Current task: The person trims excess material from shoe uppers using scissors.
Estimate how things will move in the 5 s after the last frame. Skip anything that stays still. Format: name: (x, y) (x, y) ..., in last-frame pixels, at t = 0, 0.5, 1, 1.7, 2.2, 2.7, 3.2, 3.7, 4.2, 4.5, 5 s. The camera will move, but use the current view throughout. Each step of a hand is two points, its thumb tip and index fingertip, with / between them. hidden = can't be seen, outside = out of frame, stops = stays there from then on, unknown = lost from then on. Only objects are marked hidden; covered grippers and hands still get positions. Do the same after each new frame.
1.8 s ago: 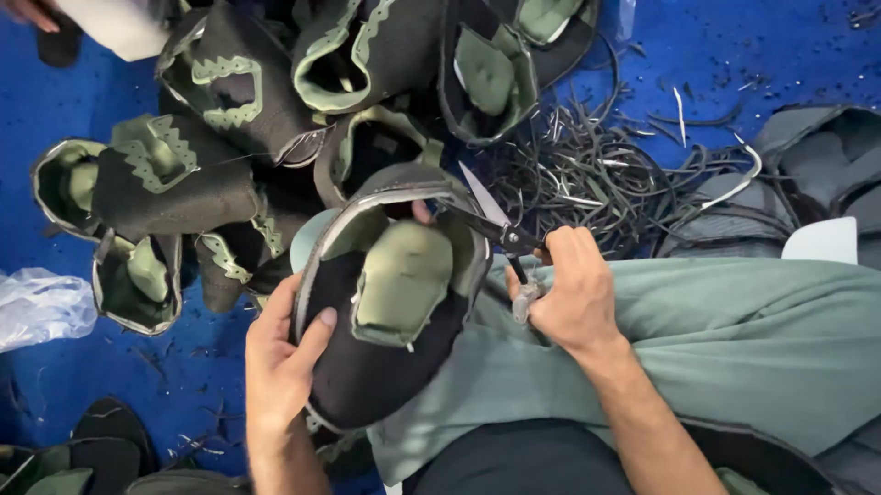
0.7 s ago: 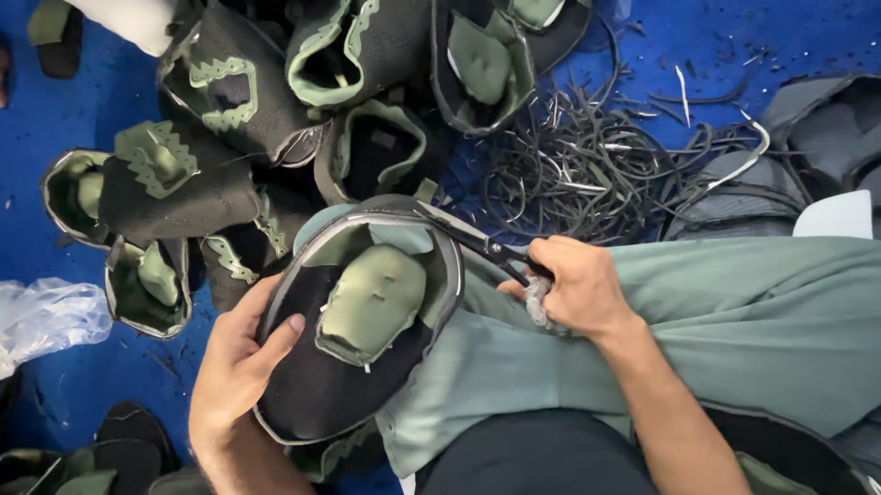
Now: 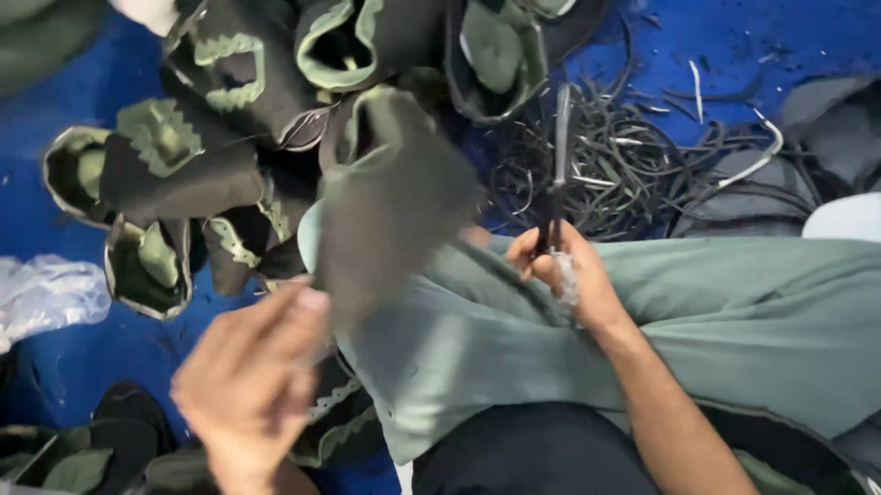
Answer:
black-handled scissors: (557, 199) (572, 178) (549, 213) (468, 296) (511, 263) (636, 186) (561, 238) (552, 238) (522, 230) (378, 235) (313, 158)
black and green shoe upper: (385, 206) (430, 242) (402, 248) (417, 245) (416, 245) (509, 175) hidden hidden hidden hidden hidden
black and green shoe upper: (361, 39) (361, 39) (361, 39) (361, 39) (361, 39) (361, 39) (361, 39) (361, 39) (217, 2) (188, 78) (102, 188)
left hand: (314, 346)/(315, 289) (367, 289)/(334, 242) (363, 250)/(354, 246) (352, 242)/(342, 235) (385, 220)/(335, 190) (506, 155)/(488, 94) unknown
right hand: (539, 263)/(527, 248) (548, 221)/(552, 226) (514, 279)/(532, 265) (522, 339)/(484, 347) (496, 307)/(543, 302) (585, 218)/(570, 241) (567, 228)/(553, 246) (554, 236)/(542, 252) (532, 276)/(501, 298) (426, 236)/(379, 306) (319, 226)/(360, 213)

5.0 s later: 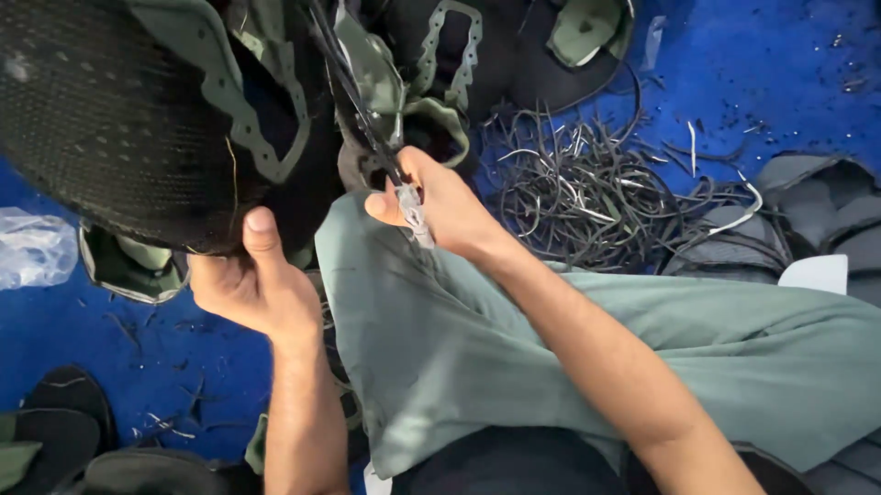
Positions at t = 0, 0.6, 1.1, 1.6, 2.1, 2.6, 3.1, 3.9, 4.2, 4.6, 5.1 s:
black-handled scissors: (372, 138) (368, 197) (377, 257) (373, 217) (492, 304) (463, 340) (460, 340) (431, 316) (443, 329) (470, 318) (440, 308)
black and green shoe upper: (165, 117) (177, 194) (197, 135) (192, 198) (392, 242) (394, 232) (394, 237) (402, 240) stops
left hand: (255, 212)/(237, 199) (250, 226)/(231, 221) (263, 254)/(244, 229) (224, 310)/(195, 316) (328, 257)/(302, 229) (399, 300)/(367, 261) (337, 282)/(339, 289) (327, 281)/(330, 286) (327, 271)/(331, 272) (385, 276)/(363, 261) (360, 262)/(354, 270)
right hand: (364, 203)/(402, 200) (379, 273)/(399, 276) (389, 297)/(397, 308) (377, 285)/(391, 296) (497, 377)/(504, 371) (532, 379)/(505, 406) (527, 377)/(514, 403) (499, 346)/(463, 371) (518, 357)/(487, 389) (542, 357)/(511, 371) (511, 335)/(492, 366)

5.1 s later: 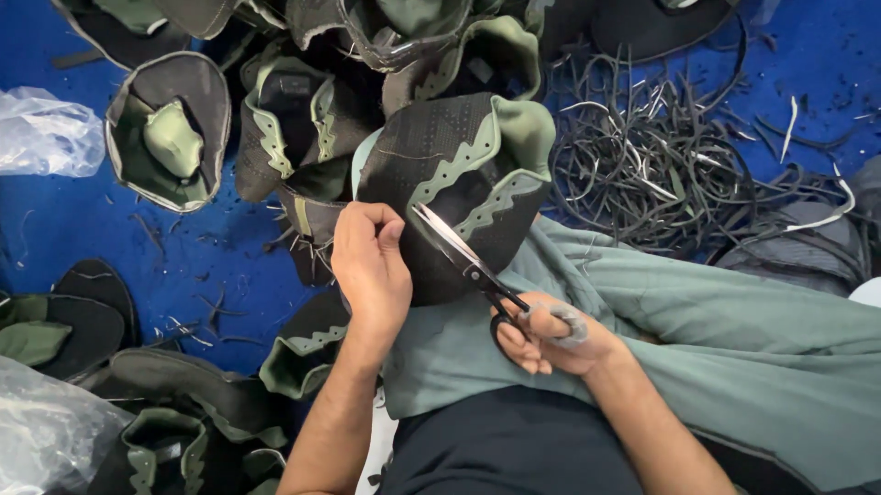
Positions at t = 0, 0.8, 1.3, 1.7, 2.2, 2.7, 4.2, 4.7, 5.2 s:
black-handled scissors: (476, 275) (488, 297) (471, 283) (483, 285) (442, 196) (484, 258) (591, 236) (576, 229) (518, 326)
left hand: (398, 215)/(389, 223) (402, 218)/(398, 214) (364, 180)/(350, 166) (368, 131)/(361, 139) (352, 137)/(346, 147) (312, 158)/(284, 139) (415, 199)/(410, 149) (473, 233)/(468, 216) (455, 226)/(453, 216)
right hand: (554, 318)/(523, 343) (556, 350)/(527, 361) (526, 334)/(520, 347) (534, 349)/(519, 357) (498, 220)/(475, 267) (534, 313)/(510, 334) (616, 307)/(560, 311) (598, 287)/(557, 309) (582, 367)/(558, 395)

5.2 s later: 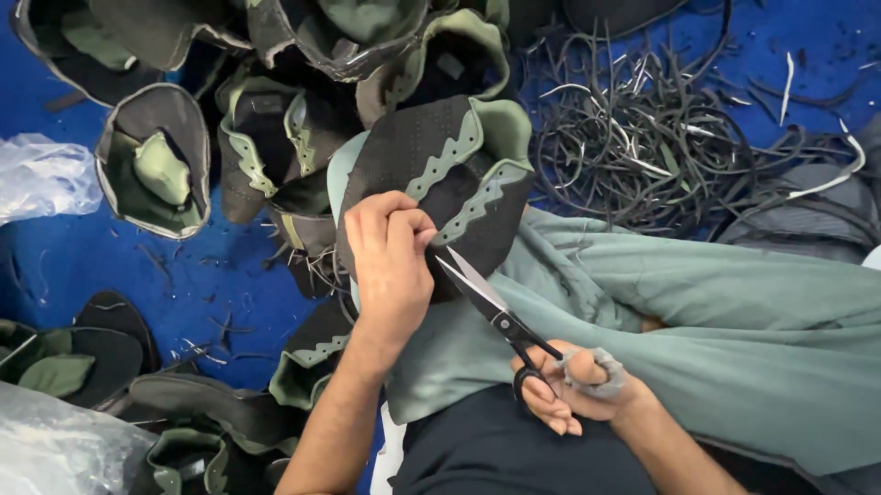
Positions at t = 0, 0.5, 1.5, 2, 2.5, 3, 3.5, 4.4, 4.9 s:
black-handled scissors: (504, 323) (547, 292) (509, 307) (485, 288) (531, 275) (479, 205) (567, 195) (528, 290) (451, 290)
black and green shoe upper: (434, 193) (435, 190) (395, 166) (392, 165) (405, 172) (403, 174) (443, 164) (409, 187) (421, 190)
left hand: (427, 231)/(421, 222) (451, 234)/(437, 210) (419, 231)/(387, 207) (398, 216)/(384, 214) (312, 205)/(305, 204) (346, 200)/(290, 166) (350, 317)/(358, 292) (421, 260)/(359, 216) (363, 226)/(355, 230)
right hand: (568, 360)/(551, 389) (576, 339)/(565, 373) (553, 373)/(532, 378) (547, 352)/(509, 342) (554, 317)/(552, 348) (512, 272)/(512, 287) (547, 296)/(521, 257) (522, 377)/(524, 358) (509, 337)/(504, 352)

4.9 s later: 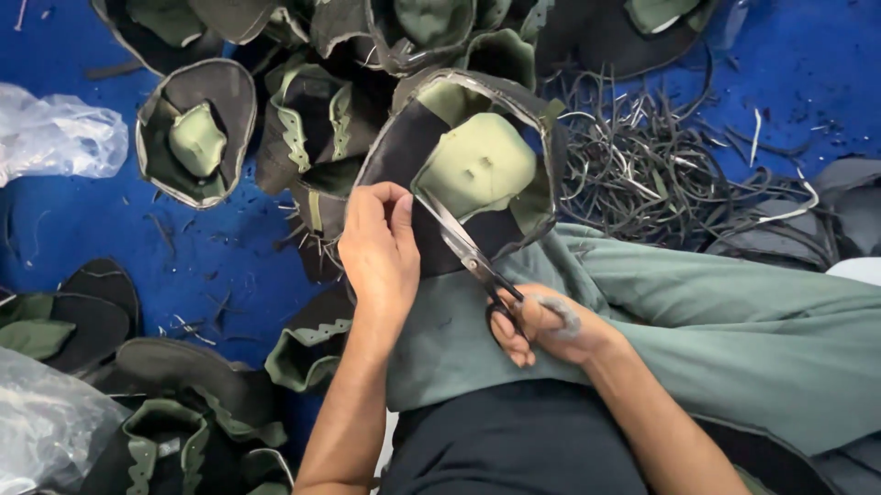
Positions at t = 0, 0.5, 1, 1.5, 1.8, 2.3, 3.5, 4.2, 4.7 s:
black-handled scissors: (476, 265) (619, 208) (545, 201) (555, 240) (521, 261) (522, 247) (581, 218) (592, 179) (558, 266)
black and green shoe upper: (457, 172) (457, 169) (434, 159) (443, 155) (444, 156) (438, 157) (440, 157) (458, 169) (466, 161)
left hand: (405, 194)/(397, 197) (404, 199)/(398, 193) (490, 190)/(467, 144) (467, 165)/(458, 162) (447, 165)/(442, 167) (452, 178)/(446, 182) (416, 170)/(415, 176) (438, 194)/(415, 135) (429, 242)/(431, 199)
right hand: (533, 307)/(518, 332) (553, 267)/(569, 258) (505, 252)/(518, 235) (524, 299)/(534, 295) (559, 332)/(539, 334) (569, 307)/(548, 313) (565, 297)/(554, 276) (528, 223)/(549, 206) (549, 307)/(582, 296)

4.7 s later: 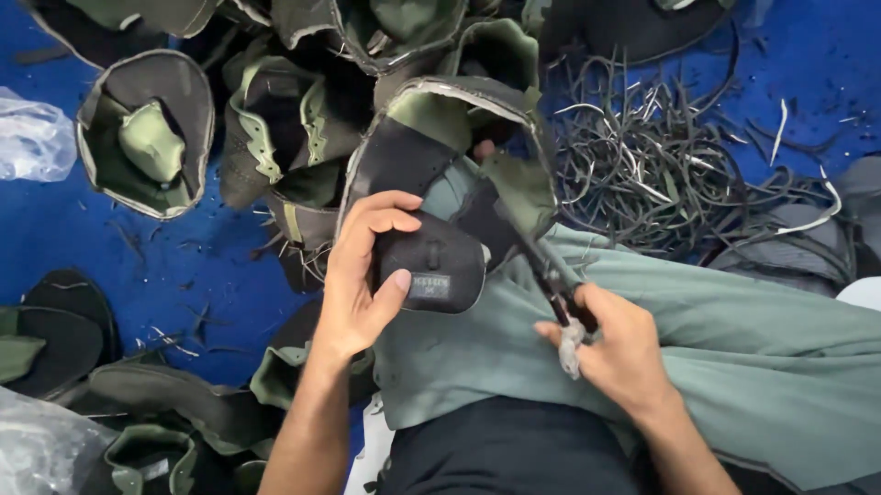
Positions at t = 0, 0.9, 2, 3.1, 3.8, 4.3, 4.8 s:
black-handled scissors: (551, 286) (512, 297) (510, 334) (588, 177) (668, 180) (563, 225) (580, 206)
black and green shoe upper: (447, 186) (447, 183) (457, 180) (446, 182) (399, 195) (417, 190) (426, 201)
left hand: (408, 277)/(409, 229) (412, 273)/(403, 218) (431, 259)/(425, 250) (367, 236)/(362, 227) (314, 175)/(290, 136) (328, 168)/(308, 126) (348, 181)/(331, 143)
right hand: (540, 330)/(575, 319) (522, 352)/(569, 337) (575, 402)/(521, 388) (526, 223)/(535, 216) (607, 223)/(617, 227) (520, 294)/(567, 243) (550, 254)/(604, 248)

